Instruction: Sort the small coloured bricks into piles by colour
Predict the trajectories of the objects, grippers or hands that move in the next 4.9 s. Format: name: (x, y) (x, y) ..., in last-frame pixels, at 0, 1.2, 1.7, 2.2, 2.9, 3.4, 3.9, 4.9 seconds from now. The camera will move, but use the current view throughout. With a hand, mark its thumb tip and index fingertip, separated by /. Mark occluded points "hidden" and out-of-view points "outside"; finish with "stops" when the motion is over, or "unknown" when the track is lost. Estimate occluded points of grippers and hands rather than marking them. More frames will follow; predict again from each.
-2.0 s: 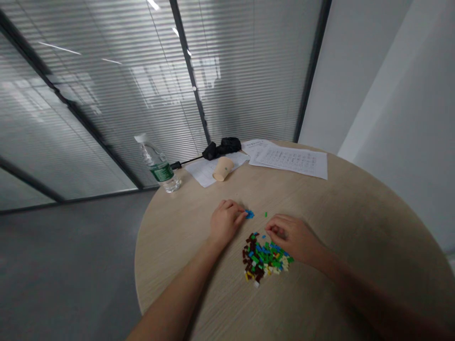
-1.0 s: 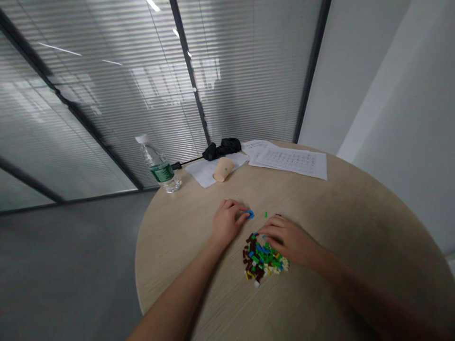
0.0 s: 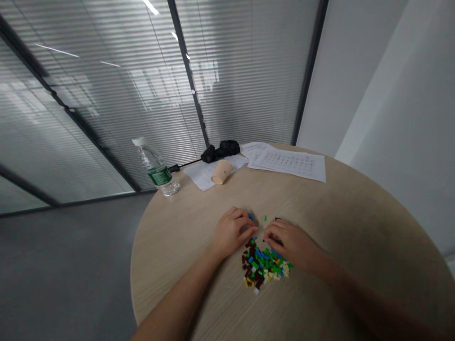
small brown brick: hidden hidden hidden hidden hidden (253, 241) (261, 234) (279, 220)
left hand: (256, 228)/(254, 227) (246, 224)/(248, 223) (245, 222)/(247, 224) (251, 227)/(252, 230) (247, 239)/(252, 238) (251, 242)/(250, 241) (261, 235)/(260, 238) (249, 225)/(253, 225)
right hand: (267, 237)/(267, 243) (284, 226)/(285, 230) (281, 224)/(285, 227) (282, 223)/(276, 221) (266, 235)/(261, 237) (263, 238)/(260, 241) (262, 235)/(263, 242) (282, 221)/(283, 222)

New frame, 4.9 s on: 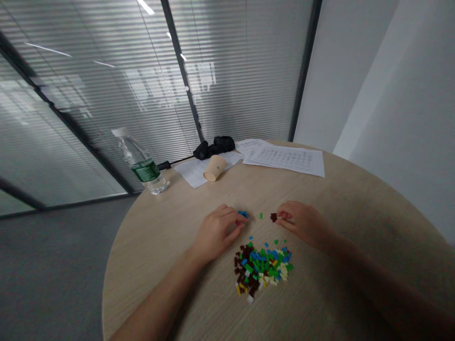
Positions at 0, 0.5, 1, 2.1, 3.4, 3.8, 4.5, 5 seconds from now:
left hand: (242, 225)/(248, 225) (241, 226)/(247, 227) (248, 238)/(249, 237) (232, 225)/(239, 213) (242, 224)/(249, 211) (245, 228)/(254, 215) (245, 233)/(252, 219) (232, 225)/(235, 215)
right hand: (279, 220)/(280, 221) (276, 219)/(270, 219) (273, 224)/(269, 225) (268, 226)/(259, 223) (267, 230)/(256, 224) (265, 234)/(255, 224) (265, 235)/(255, 222) (268, 244)/(265, 246)

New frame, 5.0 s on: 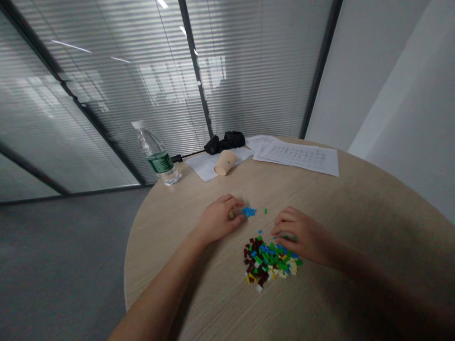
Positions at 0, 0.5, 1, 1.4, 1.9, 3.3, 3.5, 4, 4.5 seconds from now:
small blue brick: (276, 238) (275, 237) (276, 236) (276, 235) (276, 233) (274, 224) (270, 228) (248, 209) (248, 209)
left hand: (241, 218)/(244, 208) (246, 217)/(248, 213) (232, 220)/(237, 218) (240, 218)/(246, 210) (256, 218)/(262, 214) (265, 227)/(268, 219) (275, 235)/(274, 229) (246, 206)/(247, 208) (244, 211)/(245, 211)
right hand: (276, 238)/(273, 240) (275, 236)/(274, 239) (277, 233)/(279, 237) (276, 230)/(278, 236) (276, 228)/(274, 234) (274, 225)/(274, 227) (270, 230)/(268, 232) (273, 227)/(265, 224) (274, 231)/(267, 233)

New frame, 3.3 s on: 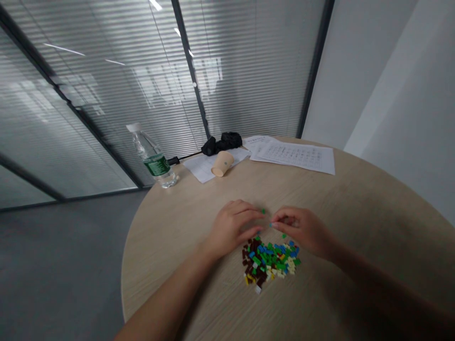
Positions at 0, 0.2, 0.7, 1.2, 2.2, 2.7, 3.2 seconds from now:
small blue brick: (272, 224) (268, 228) (246, 210) stops
small blue brick: (258, 231) (258, 231) (258, 231) (258, 231) (265, 230) (266, 226) (242, 210)
left hand: (262, 228)/(265, 219) (272, 235)/(272, 229) (243, 207)/(245, 209) (242, 211)/(243, 212) (267, 235)/(266, 230) (264, 229)/(265, 230) (239, 208)/(241, 210)
right hand: (272, 225)/(272, 227) (268, 230)/(266, 232) (271, 227)/(263, 225) (272, 231)/(265, 233) (270, 231)/(268, 234) (268, 228)/(264, 221) (271, 223)/(266, 217)

